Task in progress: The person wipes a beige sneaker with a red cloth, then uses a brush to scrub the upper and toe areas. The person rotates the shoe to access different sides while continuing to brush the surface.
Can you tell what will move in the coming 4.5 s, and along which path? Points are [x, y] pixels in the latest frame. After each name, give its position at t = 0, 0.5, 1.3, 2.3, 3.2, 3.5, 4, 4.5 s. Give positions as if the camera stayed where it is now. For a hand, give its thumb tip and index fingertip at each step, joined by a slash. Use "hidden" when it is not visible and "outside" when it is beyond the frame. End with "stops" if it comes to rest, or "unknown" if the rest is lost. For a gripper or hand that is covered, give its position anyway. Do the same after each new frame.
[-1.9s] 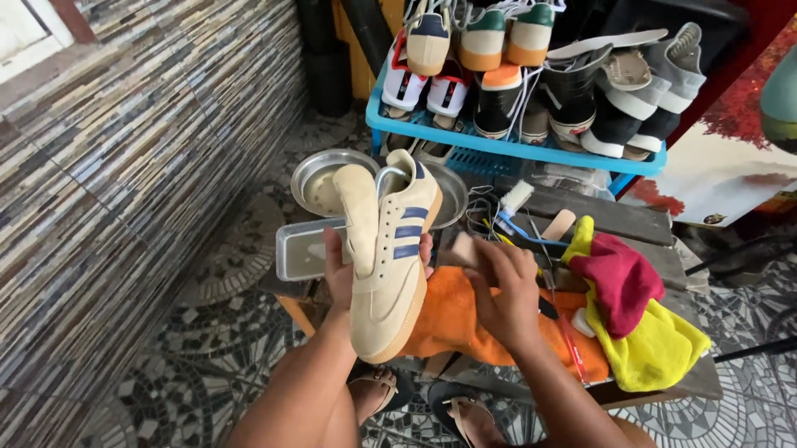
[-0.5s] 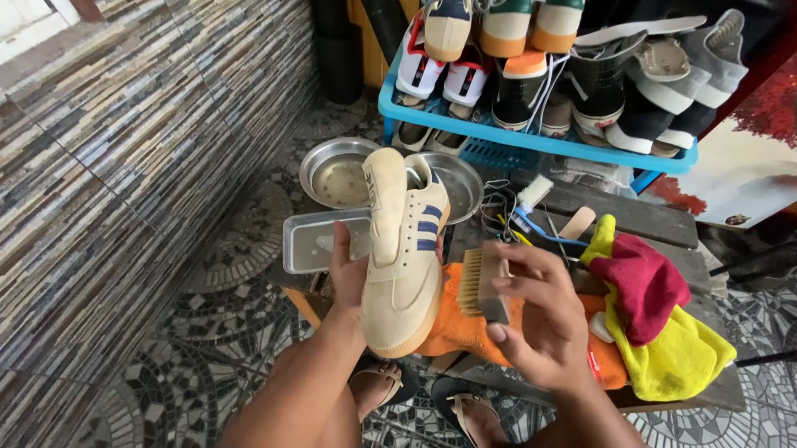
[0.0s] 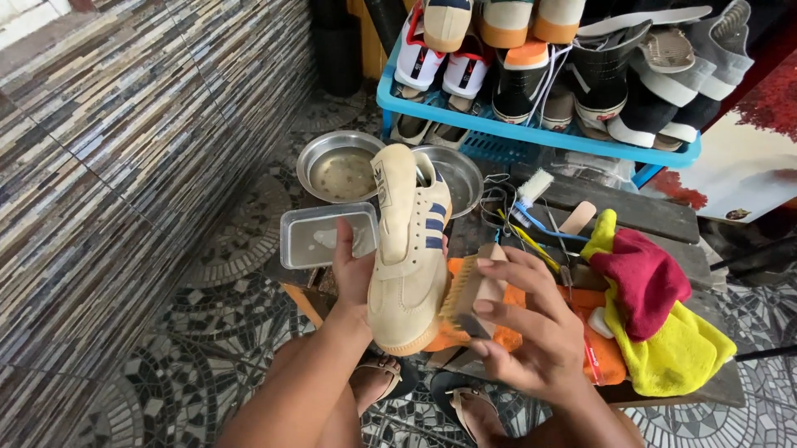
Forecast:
beige sneaker with navy stripes: [408, 249] [412, 255] [417, 263] [421, 268] [423, 274] [424, 272] [420, 269] [422, 265]
wooden scrub brush: [474, 291] [474, 295] [476, 303] [483, 291] [492, 285] [502, 270] [481, 309] [459, 349]
left hand: [341, 218]/[424, 208] [342, 222]/[427, 216] [349, 226]/[432, 221] [354, 233]/[439, 235] [355, 230]/[439, 231] [354, 230]/[439, 228] [351, 223]/[435, 215] [344, 240]/[404, 232]
right hand: [475, 349]/[479, 310] [475, 343]/[475, 308] [472, 340]/[468, 318] [481, 331]/[478, 288] [492, 323]/[478, 296] [493, 306]/[482, 278] [479, 347]/[470, 345] [452, 381]/[458, 363]

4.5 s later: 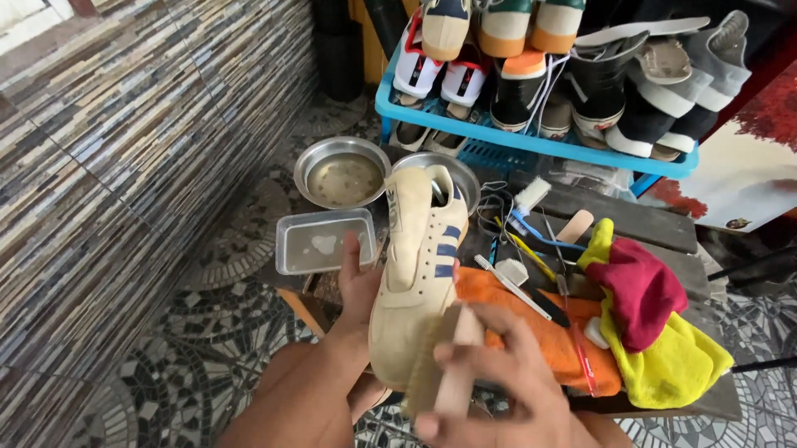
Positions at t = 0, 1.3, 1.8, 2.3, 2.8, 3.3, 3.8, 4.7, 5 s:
beige sneaker with navy stripes: [417, 276] [415, 286] [414, 282] [418, 286] [421, 286] [418, 291] [419, 283] [420, 291] [421, 293]
wooden scrub brush: [446, 365] [486, 283] [497, 288] [448, 346] [479, 292] [476, 307] [447, 354] [495, 277] [487, 283]
left hand: [341, 250]/[400, 243] [346, 239]/[421, 235] [343, 239]/[426, 238] [346, 238]/[431, 231] stops
right hand: [439, 397]/[445, 379] [478, 325]/[472, 296] [489, 333]/[488, 297] [460, 408]/[444, 377] [467, 329]/[463, 317] [462, 337]/[467, 322] [434, 393]/[436, 386] [471, 317]/[476, 297] [466, 312]/[475, 308]

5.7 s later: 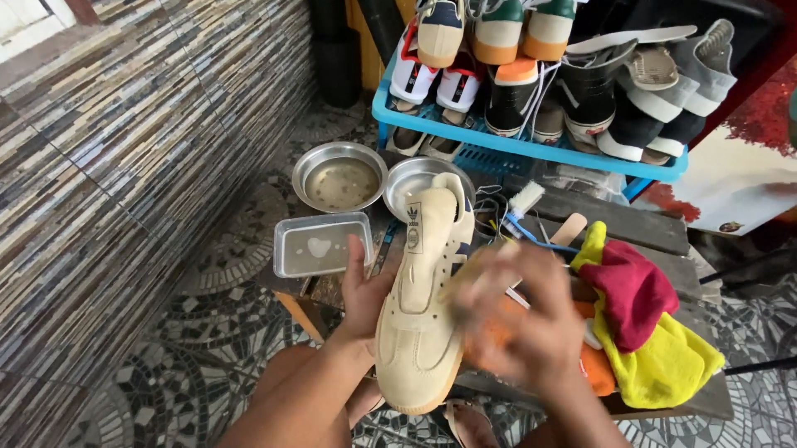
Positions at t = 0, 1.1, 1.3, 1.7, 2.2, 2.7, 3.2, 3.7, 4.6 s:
beige sneaker with navy stripes: [422, 295] [423, 295] [418, 290] [415, 283] [409, 274] [413, 277] stops
wooden scrub brush: [479, 284] [489, 275] [456, 337] [448, 340] [492, 276] [470, 294] [464, 318] [479, 283] [441, 341]
left hand: [354, 238]/[428, 224] [356, 237]/[439, 246] [353, 236]/[436, 238] [346, 232]/[427, 226] [340, 232]/[425, 233] [342, 231]/[421, 228] [343, 232]/[419, 225] stops
right hand: [486, 328]/[486, 275] [477, 311]/[477, 304] [450, 369]/[448, 366] [452, 383]/[432, 359] [480, 302]/[485, 270] [464, 320]/[452, 298] [466, 365]/[449, 334] [464, 321]/[467, 285] [436, 360]/[439, 359]

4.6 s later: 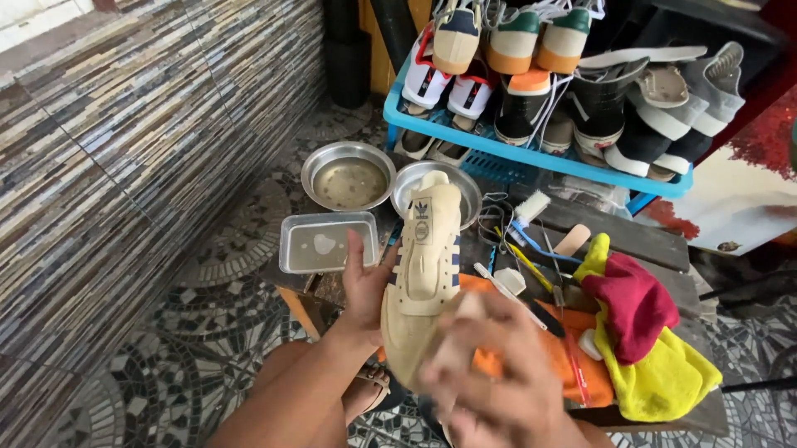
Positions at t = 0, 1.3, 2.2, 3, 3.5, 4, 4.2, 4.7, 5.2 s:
beige sneaker with navy stripes: [422, 281] [411, 266] [414, 277] [418, 286] [419, 289] [418, 288] [419, 288] [416, 290] [413, 285]
wooden scrub brush: [452, 345] [492, 289] [428, 365] [474, 310] [493, 296] [515, 283] [457, 348] [494, 289] [459, 344]
left hand: [351, 234]/[424, 227] [343, 226]/[436, 229] [344, 230]/[442, 235] [356, 232]/[444, 236] [360, 236]/[440, 235] [356, 234]/[445, 233] [359, 234]/[451, 241] [353, 237]/[429, 243] [351, 234]/[431, 239]
right hand: [446, 363]/[449, 362] [483, 327]/[491, 293] [420, 444]/[414, 411] [457, 351]/[461, 328] [471, 341]/[476, 310] [496, 310]/[509, 281] [456, 356]/[460, 352] [475, 325]/[479, 299] [462, 378]/[448, 370]

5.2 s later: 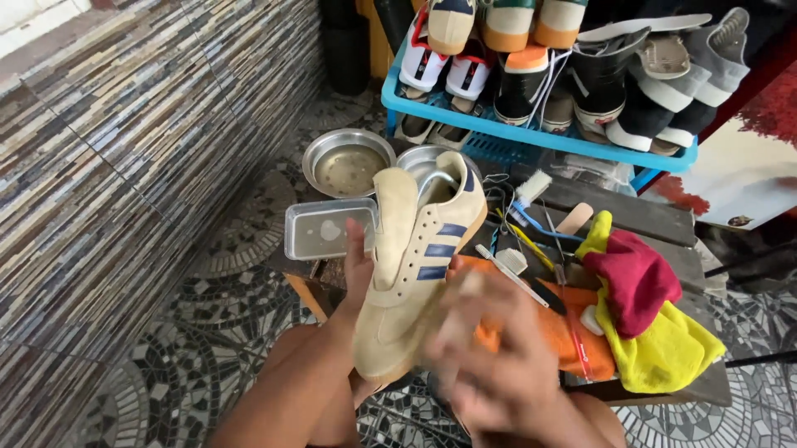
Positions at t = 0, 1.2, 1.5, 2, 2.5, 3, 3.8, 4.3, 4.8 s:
wooden scrub brush: [452, 320] [449, 328] [470, 291] [431, 364] [516, 256] [501, 261] [495, 263] [490, 260] [486, 278]
left hand: [350, 220]/[428, 222] [347, 223]/[447, 225] [343, 223]/[434, 216] [345, 222]/[435, 221] [343, 222]/[434, 217] [343, 223]/[427, 211] [341, 222]/[431, 214] stops
right hand: [455, 352]/[443, 345] [453, 375]/[436, 361] [458, 316]/[460, 301] [428, 384]/[434, 381] [507, 278]/[516, 249] [490, 279]/[499, 252] [485, 279]/[492, 250] [481, 279]/[485, 248] [494, 311]/[493, 269]

